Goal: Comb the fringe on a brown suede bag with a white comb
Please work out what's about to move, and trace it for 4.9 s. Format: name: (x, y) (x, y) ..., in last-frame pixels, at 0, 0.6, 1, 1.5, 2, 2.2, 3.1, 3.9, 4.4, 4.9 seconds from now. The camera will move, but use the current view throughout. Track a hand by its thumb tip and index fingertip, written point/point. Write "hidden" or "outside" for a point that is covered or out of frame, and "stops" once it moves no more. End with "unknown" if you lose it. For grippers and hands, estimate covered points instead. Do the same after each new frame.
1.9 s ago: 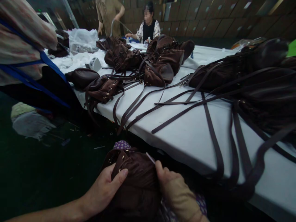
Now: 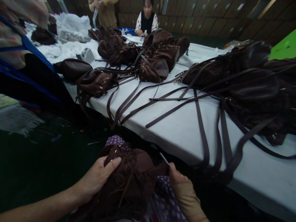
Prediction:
white comb: (165, 160) (156, 150) (145, 173) (162, 158) (200, 173) (155, 171) (144, 152) (149, 161) (151, 155) (173, 161)
brown suede fringed bag: (123, 185) (122, 185) (116, 185) (116, 186) (97, 183) (102, 187) (100, 187) (110, 180) (114, 183) (114, 189)
left hand: (121, 156)/(124, 161) (117, 151)/(121, 156) (112, 148)/(114, 153) (113, 160)/(111, 162) (92, 155)/(94, 149) (100, 154)/(99, 152) (108, 166)/(122, 144) (145, 165)/(143, 166) (149, 175)/(148, 176) (142, 167)/(137, 178)
right hand: (177, 171)/(173, 166) (166, 167)/(162, 160) (156, 182)/(152, 170) (177, 173)/(169, 162) (205, 185)/(199, 177) (163, 190)/(158, 173) (153, 155)/(145, 147) (155, 174)/(151, 162) (161, 168)/(155, 157) (176, 172)/(174, 166)

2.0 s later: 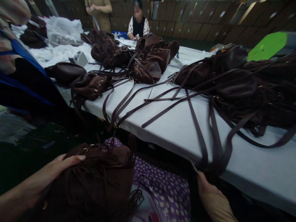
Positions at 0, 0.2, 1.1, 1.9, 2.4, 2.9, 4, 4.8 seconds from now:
white comb: (195, 168) (152, 168) (141, 150) (146, 160) (148, 154) (169, 158) (132, 189) (155, 158)
brown suede fringed bag: (95, 184) (100, 187) (99, 188) (108, 181) (112, 183) (112, 189) (110, 194) (112, 194)
left hand: (90, 156)/(91, 151) (98, 155)/(97, 154) (106, 167)/(119, 145) (142, 163)/(140, 164) (146, 172)/(145, 174) (139, 165)/(135, 177) (123, 197)/(142, 178) (137, 173)/(137, 174)
right hand: (199, 179)/(194, 172) (160, 185)/(155, 170) (150, 153)/(141, 145) (152, 172)/(148, 160) (158, 167)/(152, 156) (172, 168)/(170, 163) (146, 191)/(137, 183) (160, 166)/(156, 164)

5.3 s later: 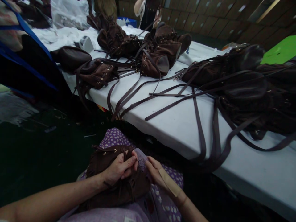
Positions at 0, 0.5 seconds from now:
white comb: (142, 160) (146, 151)
left hand: (137, 155)/(136, 160) (146, 178)/(143, 176)
right hand: (146, 160)/(143, 160) (153, 153)/(150, 156)

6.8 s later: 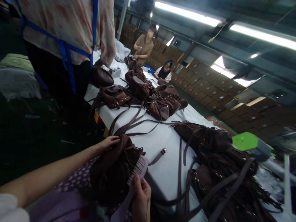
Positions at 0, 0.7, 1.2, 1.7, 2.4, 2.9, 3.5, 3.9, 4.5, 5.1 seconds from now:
white comb: (138, 173) (117, 195) (138, 208) (113, 170) (180, 198) (154, 183) (127, 167) (112, 169) (121, 191) (118, 177)
brown suede fringed bag: (116, 170) (96, 173) (76, 196) (81, 192) (74, 205) (78, 193) (79, 202) (73, 211) (74, 218) (78, 216)
left hand: (122, 139)/(123, 140) (115, 140)/(114, 141) (115, 171)/(105, 173) (118, 174)/(111, 177) (108, 178)/(111, 176) (116, 158)/(113, 160) (101, 174)/(104, 176) (107, 188)/(105, 188) (116, 182)/(103, 187) (119, 183)/(112, 188)
right hand: (136, 175)/(132, 174) (114, 198)/(108, 196) (136, 218)/(132, 214) (112, 192)/(115, 176) (173, 216)/(171, 202) unknown

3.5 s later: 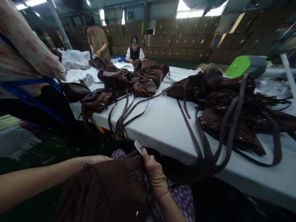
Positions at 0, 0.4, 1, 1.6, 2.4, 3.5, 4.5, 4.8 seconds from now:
white comb: (140, 148) (129, 156) (146, 168) (138, 160) (126, 180) (138, 172) (152, 187) (153, 182)
brown suede fringed bag: (109, 190) (109, 198) (110, 201) (114, 199) (109, 198) (110, 194) (116, 191) (117, 191)
left hand: (115, 162)/(123, 164) (128, 170)/(128, 171) (133, 161)/(125, 171) (136, 161)/(134, 169) (126, 149)/(127, 149) (128, 157)/(128, 153) (142, 185)/(137, 189) (145, 174)/(145, 181)
right hand: (147, 159)/(142, 149) (136, 168)/(132, 156) (166, 176)/(156, 168) (148, 169)/(142, 161) (140, 189)/(136, 190) (144, 181)/(140, 182) (168, 185)/(157, 179) (169, 191)/(158, 181)

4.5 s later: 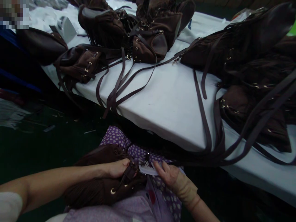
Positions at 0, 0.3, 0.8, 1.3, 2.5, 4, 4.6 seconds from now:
white comb: (148, 169) (149, 165) (165, 178) (150, 158) (157, 163) (129, 169) (156, 146)
brown suede fringed bag: (106, 179) (107, 177) (106, 180) (109, 179) (112, 174) (110, 174) (116, 171)
left hand: (135, 173)/(130, 177) (141, 162)/(140, 167) (129, 150)/(126, 156) (144, 161)/(143, 168) (148, 157)/(151, 153) (145, 144)/(144, 145) (146, 150)/(143, 142)
right hand: (165, 170)/(154, 162) (165, 175)/(154, 164) (182, 187)/(171, 175) (167, 162)/(155, 154) (162, 172)/(153, 164) (144, 176)/(136, 168) (169, 159)/(163, 149)

